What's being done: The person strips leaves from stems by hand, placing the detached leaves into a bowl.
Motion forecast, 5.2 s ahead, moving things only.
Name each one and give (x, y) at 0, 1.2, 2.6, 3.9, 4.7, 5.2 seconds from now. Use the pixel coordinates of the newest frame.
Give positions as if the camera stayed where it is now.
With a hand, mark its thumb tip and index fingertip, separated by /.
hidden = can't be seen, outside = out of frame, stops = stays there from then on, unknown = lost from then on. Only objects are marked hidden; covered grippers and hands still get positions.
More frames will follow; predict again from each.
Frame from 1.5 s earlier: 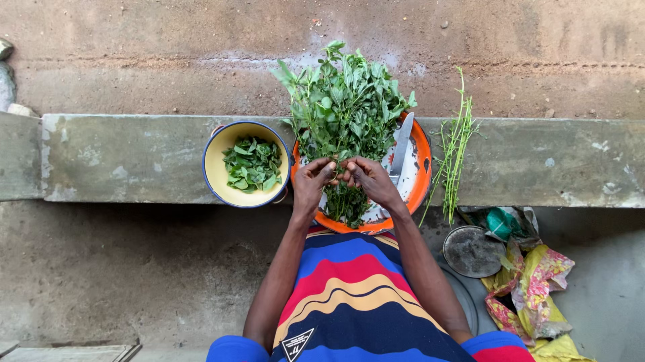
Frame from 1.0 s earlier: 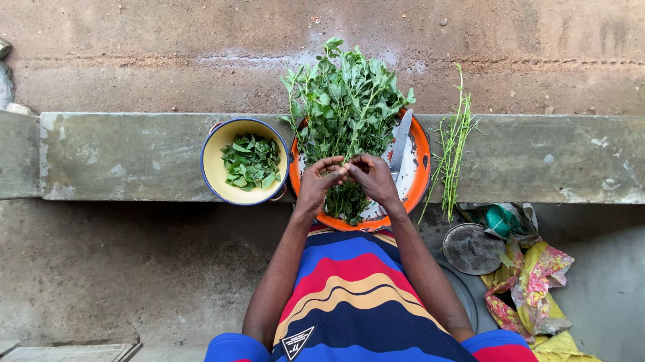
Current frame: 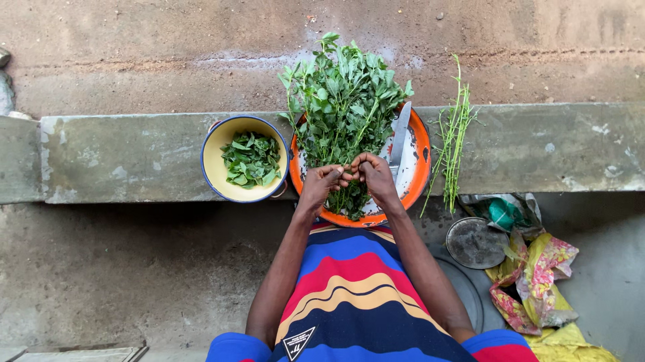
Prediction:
green leafy stem: (359, 136) (355, 141) (382, 142) (346, 130) (345, 121) (354, 120)
left hand: (341, 169)/(348, 169) (338, 172)/(338, 160) (341, 170)/(344, 162) (340, 160)/(343, 159) (328, 147)/(336, 141) (334, 150)/(340, 146)
right hand: (361, 163)/(353, 166) (369, 165)/(362, 166) (353, 165)/(369, 172) (347, 154)/(350, 163) (339, 148)/(339, 150) (367, 139)/(365, 148)

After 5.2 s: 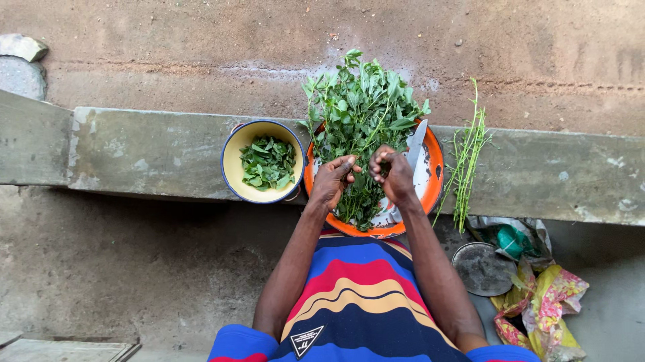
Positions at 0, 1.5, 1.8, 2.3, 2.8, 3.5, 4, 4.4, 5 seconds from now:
green leafy stem: (373, 133) (366, 138) (365, 135) (366, 138) (368, 140) (371, 140) (364, 143) (366, 149) (369, 150)
left hand: (351, 159)/(357, 156) (358, 178)/(359, 176) (356, 180)/(357, 178) (351, 180)/(352, 176) (348, 184)/(353, 181) (357, 171)/(359, 169) (341, 167)/(348, 159) (344, 168)/(355, 164) (351, 168)/(356, 168)
right hand: (384, 151)/(382, 160) (375, 162)/(365, 165) (353, 162)/(357, 172) (359, 167)/(357, 177) (367, 161)/(357, 164) (372, 153)/(363, 160) (371, 159)/(366, 163) (358, 160)/(357, 166) (376, 162)/(371, 162)

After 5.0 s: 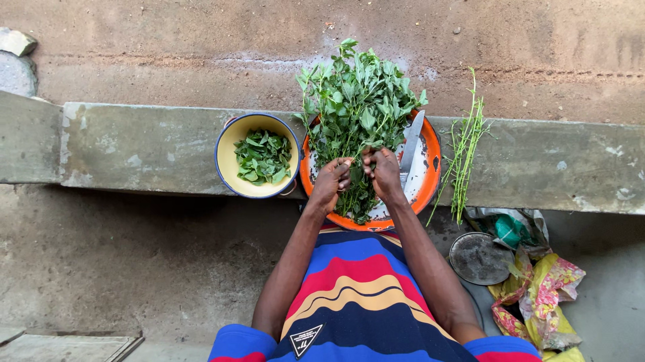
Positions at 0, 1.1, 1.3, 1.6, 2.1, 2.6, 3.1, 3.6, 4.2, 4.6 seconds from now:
green leafy stem: (365, 144) (359, 143) (359, 144) (358, 145) (357, 148) (356, 144) (359, 145) (367, 157) (358, 162) (352, 158)
right hand: (372, 155)/(368, 156) (384, 144)/(370, 151) (361, 149)/(361, 165) (377, 147)/(370, 154) (350, 152)/(356, 158) (381, 142)/(381, 161) (373, 142)/(371, 151) (394, 138)/(385, 150) (369, 154)/(365, 161) (373, 157)/(365, 165)

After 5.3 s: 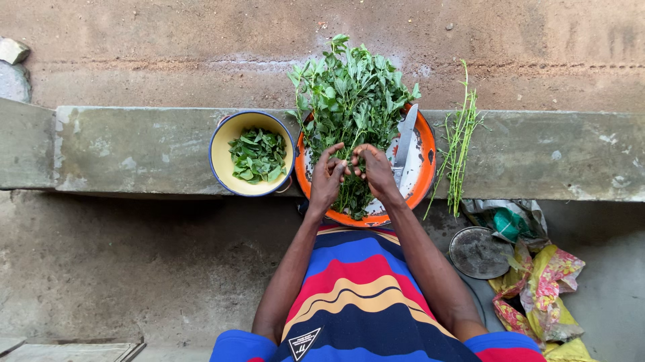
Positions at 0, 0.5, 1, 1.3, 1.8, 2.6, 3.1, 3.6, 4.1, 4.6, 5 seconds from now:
green leafy stem: (351, 151) (351, 146) (350, 146) (347, 143) (352, 143) (348, 152) (352, 155) (354, 159) (314, 177) (308, 174) (331, 168)
left hand: (345, 161)/(342, 144) (344, 159)/(346, 146) (343, 159)/(346, 148) (344, 147)/(342, 140) (351, 146)/(349, 142) (347, 153)/(351, 149) (354, 159)/(355, 155) (355, 152)/(359, 149) (311, 146)/(314, 136) (309, 139)/(309, 128) (321, 131)/(322, 124)
right hand: (362, 150)/(356, 156) (358, 142)/(357, 151) (356, 136)/(356, 146) (346, 146)/(346, 148) (352, 146)/(364, 142) (367, 143)/(360, 152) (357, 143)/(357, 161) (367, 157)/(360, 162) (344, 137)/(334, 155) (333, 164)/(322, 154) (335, 177)/(330, 179)

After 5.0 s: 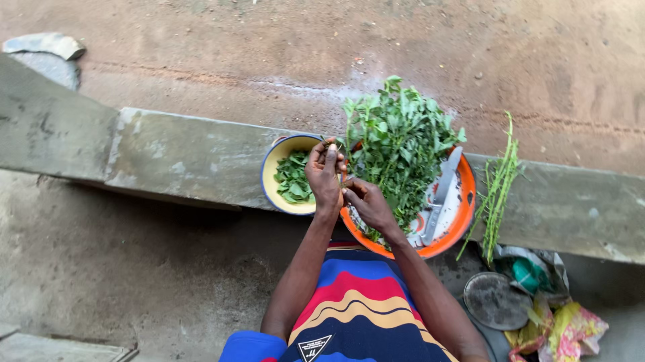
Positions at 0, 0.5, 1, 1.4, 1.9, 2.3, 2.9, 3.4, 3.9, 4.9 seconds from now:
green leafy stem: (341, 181) (453, 160) (451, 154) stops
left hand: (332, 145)/(334, 139) (329, 167)/(328, 164) (333, 194)/(330, 188) (346, 193)/(342, 177) (352, 194)/(355, 193) (349, 194)/(353, 193) (339, 185)/(351, 188) (333, 183)/(339, 191) (335, 180)/(338, 188) (343, 179)/(347, 187)
right hand: (344, 190)/(339, 191) (454, 156)/(452, 154) (389, 171)/(388, 162) (354, 166)/(352, 171) (358, 170)/(360, 167) (372, 152)/(372, 160) (365, 166)/(355, 175) (367, 168)/(362, 174) (349, 161)/(355, 174) (345, 169)/(348, 179)

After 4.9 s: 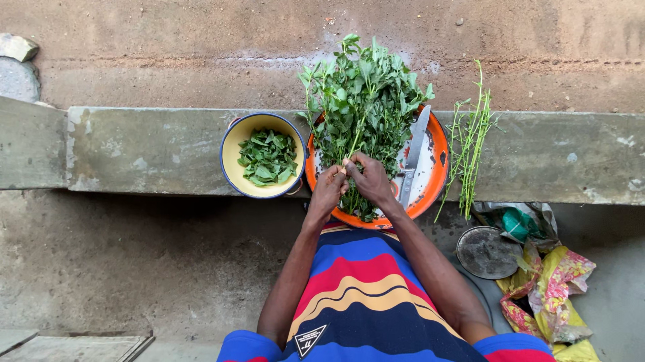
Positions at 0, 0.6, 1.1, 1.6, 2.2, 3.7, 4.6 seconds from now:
green leafy stem: (358, 131) (369, 128) (360, 133) (362, 135) (360, 135) (372, 133) (378, 131)
left hand: (345, 170)/(349, 178) (336, 174)/(340, 168) (348, 172)/(345, 164) (347, 173)/(351, 168) (347, 176)/(356, 174) (346, 174)/(343, 167) (349, 176)/(351, 171)
right hand: (347, 160)/(350, 170) (381, 146)/(371, 152) (362, 146)/(363, 156) (388, 135)/(385, 149) (360, 148)/(358, 160) (359, 152)/(361, 165) (367, 142)/(374, 153)

